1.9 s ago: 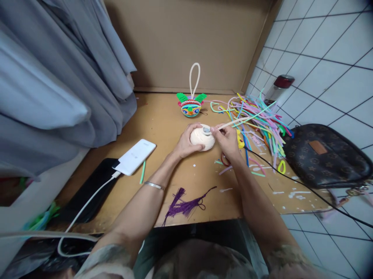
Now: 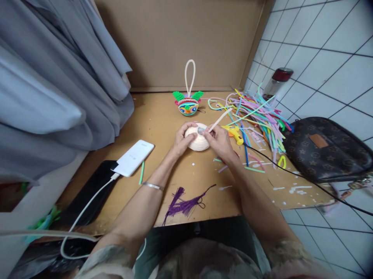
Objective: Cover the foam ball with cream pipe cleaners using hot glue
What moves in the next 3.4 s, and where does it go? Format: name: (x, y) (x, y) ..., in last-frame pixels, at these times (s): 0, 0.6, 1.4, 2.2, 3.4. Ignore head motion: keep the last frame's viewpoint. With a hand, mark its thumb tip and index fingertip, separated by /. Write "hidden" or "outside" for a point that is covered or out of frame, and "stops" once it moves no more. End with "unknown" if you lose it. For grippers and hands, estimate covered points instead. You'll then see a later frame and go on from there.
cream pipe cleaner: (219, 120) (223, 125) (223, 127) (226, 137) (223, 126)
right hand: (199, 131)/(204, 135) (197, 131)/(204, 135) (197, 133)/(206, 136) (213, 132)/(214, 129) (194, 136)/(206, 137)

